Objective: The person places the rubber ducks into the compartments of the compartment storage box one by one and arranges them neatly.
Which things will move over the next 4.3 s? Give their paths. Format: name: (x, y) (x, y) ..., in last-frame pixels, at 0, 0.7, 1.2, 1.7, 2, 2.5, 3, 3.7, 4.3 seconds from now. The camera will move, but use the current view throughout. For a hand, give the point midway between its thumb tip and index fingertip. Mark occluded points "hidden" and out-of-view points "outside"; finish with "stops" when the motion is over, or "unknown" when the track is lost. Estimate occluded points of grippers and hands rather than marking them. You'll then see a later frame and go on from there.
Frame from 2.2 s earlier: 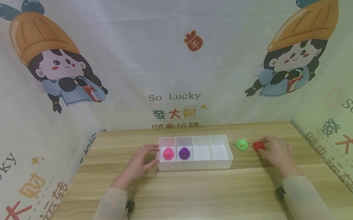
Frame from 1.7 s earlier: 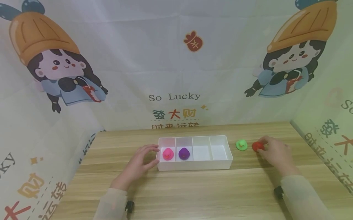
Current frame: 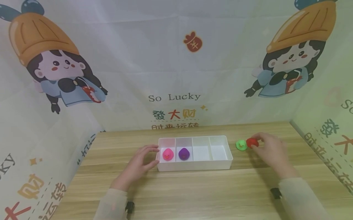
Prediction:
red rubber duck: (253, 143) (243, 141) (235, 140) (227, 140) (223, 141) (216, 143) (210, 144) (204, 147) (202, 149)
right hand: (242, 140) (234, 139) (227, 138) (220, 138) (216, 138) (209, 141) (203, 142) (197, 145) (194, 147)

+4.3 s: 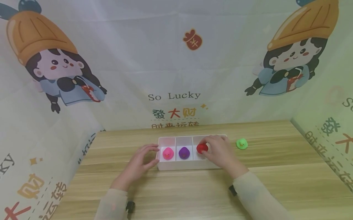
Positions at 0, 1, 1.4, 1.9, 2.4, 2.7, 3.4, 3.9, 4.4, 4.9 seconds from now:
right hand: (194, 146) (194, 148) (194, 149) (193, 148) (202, 140) (211, 137) (224, 138) (229, 139) (232, 141) (233, 140)

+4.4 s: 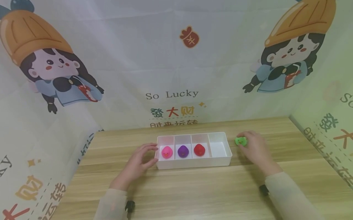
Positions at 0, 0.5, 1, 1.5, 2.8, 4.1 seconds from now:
green rubber duck: (241, 141) (241, 141) (240, 142) (240, 141) (234, 136) (220, 139)
right hand: (230, 139) (231, 138) (230, 138) (231, 138) (226, 134) (213, 138)

